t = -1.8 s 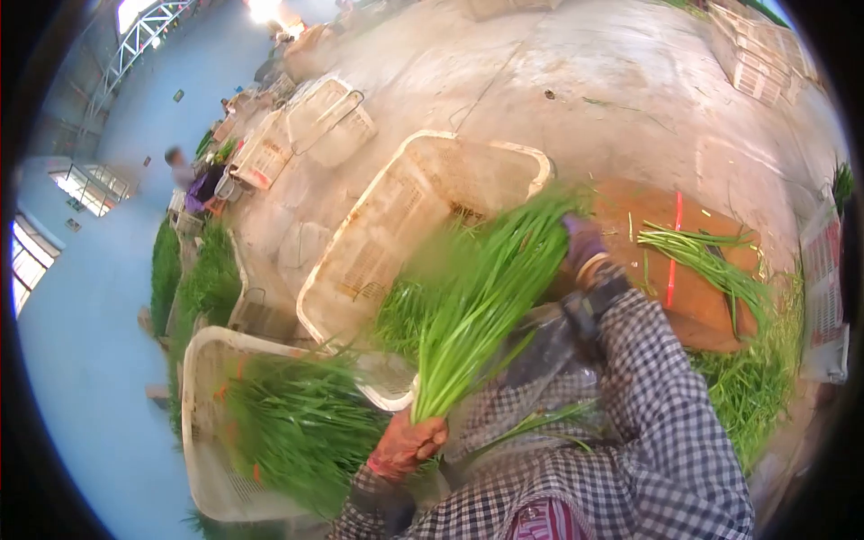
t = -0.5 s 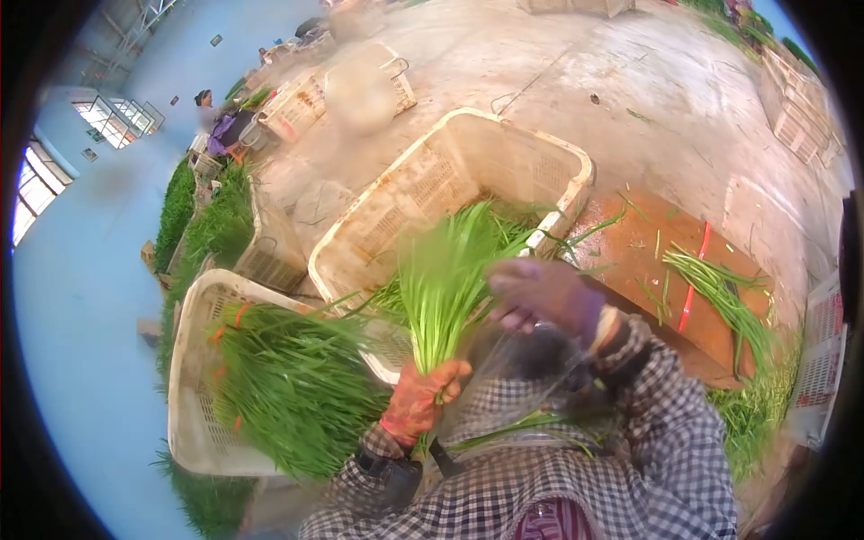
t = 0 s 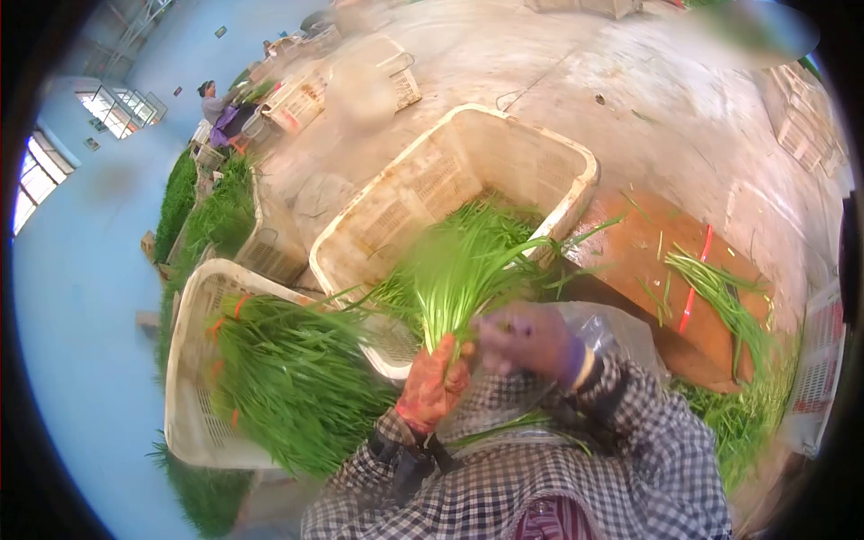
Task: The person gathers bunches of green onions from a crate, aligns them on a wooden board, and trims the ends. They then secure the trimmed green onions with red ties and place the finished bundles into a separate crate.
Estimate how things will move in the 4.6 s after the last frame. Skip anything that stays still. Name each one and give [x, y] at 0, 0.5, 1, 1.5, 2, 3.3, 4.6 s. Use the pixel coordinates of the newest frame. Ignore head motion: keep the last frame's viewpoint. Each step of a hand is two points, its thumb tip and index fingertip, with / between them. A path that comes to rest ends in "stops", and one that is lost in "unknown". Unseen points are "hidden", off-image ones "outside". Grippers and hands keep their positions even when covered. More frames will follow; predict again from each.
bunch of green onions: [456, 277] [455, 280] [487, 284] [496, 290] [500, 290] [498, 310] [473, 273]
left hand: [456, 347]/[462, 337] [463, 345]/[467, 338] [502, 364]/[500, 342] [489, 343]/[492, 333] [498, 353]/[500, 338] [470, 392]/[471, 379] [437, 247]/[445, 234]
right hand: [482, 340]/[481, 342] [605, 449]/[583, 451] [493, 381]/[500, 379] [497, 383]/[504, 397] [503, 374]/[507, 387] [486, 342]/[464, 312] [464, 288]/[466, 267]

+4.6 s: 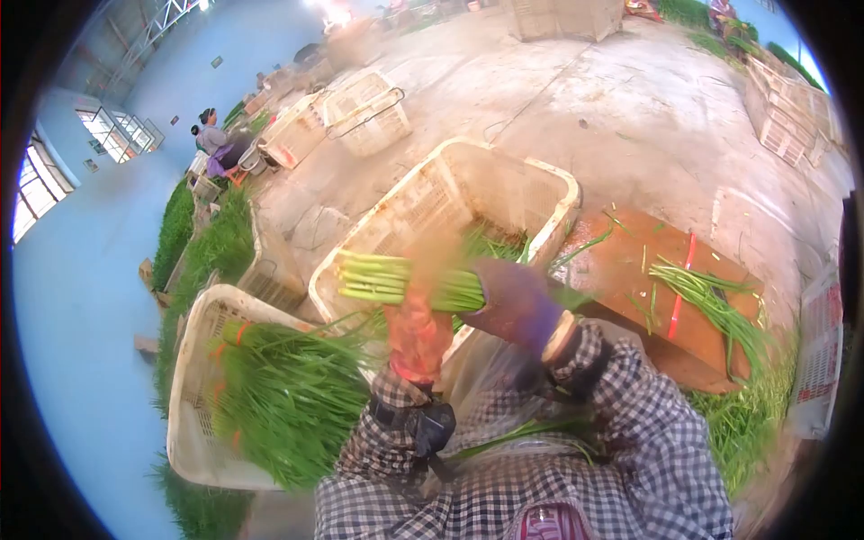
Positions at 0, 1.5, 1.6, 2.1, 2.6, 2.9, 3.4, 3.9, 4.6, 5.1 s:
bunch of green onions: [459, 289] [711, 288] [705, 295] stops
left hand: [426, 266]/[433, 255] [648, 261]/[646, 225] [655, 275]/[652, 236] [680, 292]/[685, 266] [681, 286]/[686, 269] [583, 244]/[579, 207] [420, 366]/[414, 363] [380, 316]/[378, 305] [394, 324]/[385, 313] [391, 324]/[393, 319]
right hand: [452, 303]/[454, 285] [717, 278]/[719, 272] [706, 287]/[707, 283] [702, 288]/[702, 282] [688, 291]/[695, 262] [687, 286]/[694, 258] [656, 322]/[658, 311] [650, 342]/[654, 340] [643, 345]/[646, 343] [645, 351]/[648, 350]

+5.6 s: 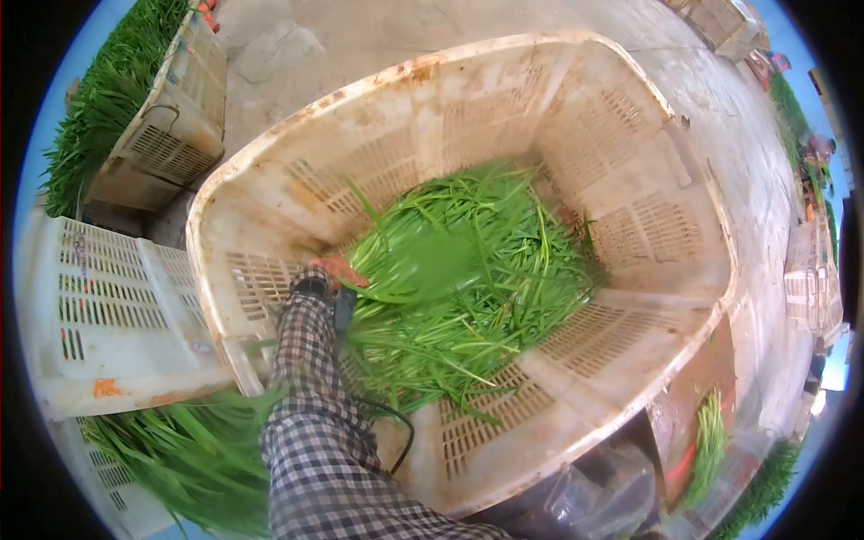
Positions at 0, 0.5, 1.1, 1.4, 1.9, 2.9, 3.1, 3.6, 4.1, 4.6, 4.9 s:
bunch of green onions: [540, 250] [540, 250] [540, 250] [522, 265] [528, 265] [707, 323] [727, 351] [789, 266] [811, 317] [753, 496] [751, 457]
large bunch of loose green onions: [425, 243] [441, 241] [457, 308] stops
left hand: [362, 280]/[357, 274] [413, 297]/[400, 283] [523, 358]/[504, 319] [508, 346]/[491, 294] [460, 346]/[456, 303] [648, 509]/[660, 468] [716, 461]/[734, 411] [790, 375]/[790, 340] [803, 408]/[803, 392] [794, 455]/[794, 446] unknown
right hand: [656, 480]/[654, 475] [675, 466]/[674, 458] [492, 339]/[475, 309] [512, 332]/[498, 320] [594, 342]/[595, 328] [733, 427]/[725, 410] [735, 474]/[730, 453] [728, 448]/[757, 391] [788, 411]/[785, 400] unknown

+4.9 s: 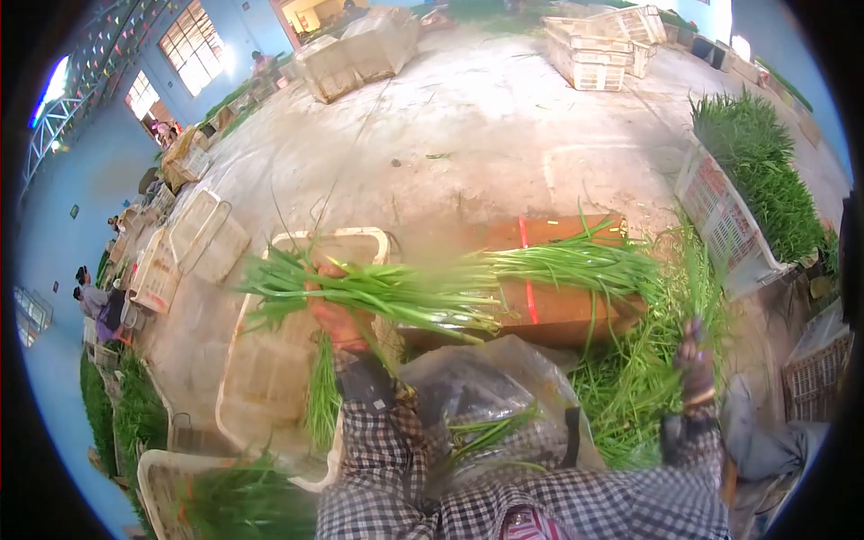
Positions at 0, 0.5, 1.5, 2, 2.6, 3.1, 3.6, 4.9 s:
bunch of green onions: [371, 289] [379, 277] [394, 323] [405, 350] [427, 340] [395, 335] [376, 337] [384, 326]
left hand: [316, 276]/[330, 270] [416, 274]/[424, 267] [325, 291]/[336, 312] [310, 308]/[328, 313] [338, 305]/[355, 313] [353, 308]/[333, 308] [330, 310]/[338, 326] [374, 308]/[390, 309]
right hand: [671, 366]/[657, 355] [484, 346]/[502, 264] [634, 407]/[644, 384] [531, 388]/[518, 375] [454, 396]/[443, 327] [640, 408]/[645, 393] [501, 387]/[497, 362] [526, 375]/[527, 325]

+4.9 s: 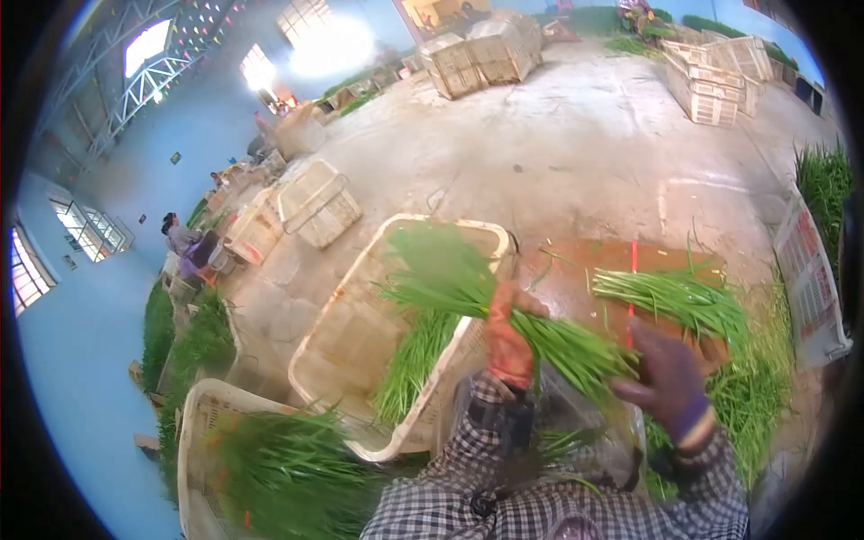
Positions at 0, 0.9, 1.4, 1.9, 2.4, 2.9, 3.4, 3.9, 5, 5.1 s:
bunch of green onions: [506, 313] [474, 327] [561, 391] [564, 399] [560, 405] [568, 403] [565, 400] [572, 407] [558, 394] [567, 396]
left hand: [509, 291]/[522, 296] [485, 306]/[501, 307] [489, 393]/[490, 370] [572, 440]/[575, 420] [566, 446]/[568, 432] [570, 439]/[575, 426] [569, 436]/[571, 420] [573, 437]/[578, 418] [547, 440]/[564, 413] [558, 437]/[572, 411]
right hand: [624, 385]/[638, 337] [591, 386]/[547, 373] [593, 348]/[573, 320] [578, 364]/[568, 342] [674, 362]/[671, 350] [624, 354]/[618, 346] [685, 332]/[685, 313] [594, 384]/[594, 348] [721, 419]/[735, 406] [686, 417]/[701, 384]

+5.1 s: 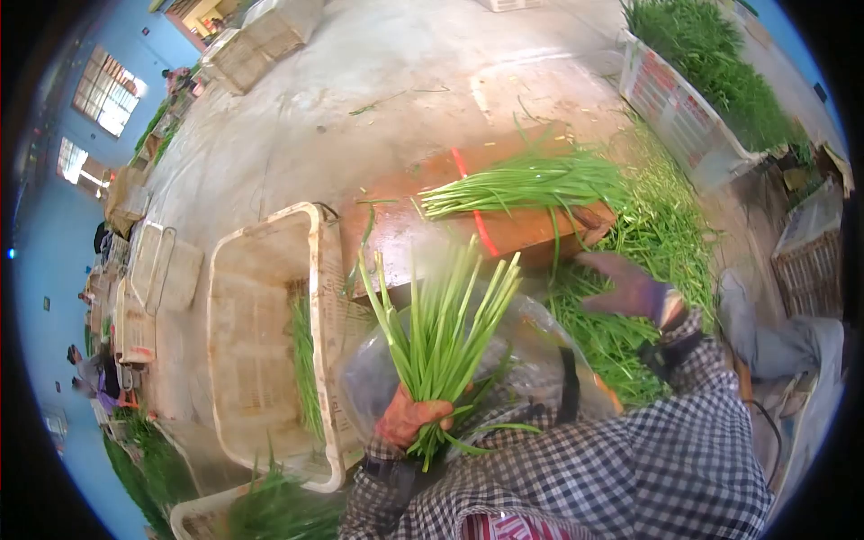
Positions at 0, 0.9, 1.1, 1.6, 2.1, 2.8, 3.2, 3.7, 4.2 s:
bunch of green onions: [435, 358] [458, 358] [448, 362] [472, 348] [483, 356] [457, 377] [346, 382] [139, 348] [163, 289]
left hand: [450, 408]/[453, 368] [469, 408]/[478, 374] [456, 412]/[461, 370] [486, 398]/[492, 365] [454, 400]/[451, 342] [481, 307]/[485, 292] [293, 250]/[310, 226] [93, 281]/[95, 272] [103, 326]/[85, 301]
right hand: [596, 304]/[595, 261] [587, 245]/[565, 259] [684, 197]/[670, 200] [544, 335]/[501, 291] [470, 333]/[442, 323] [450, 291]/[414, 248] [310, 325]/[280, 277] [413, 348]/[399, 322] [269, 397]/[257, 392]

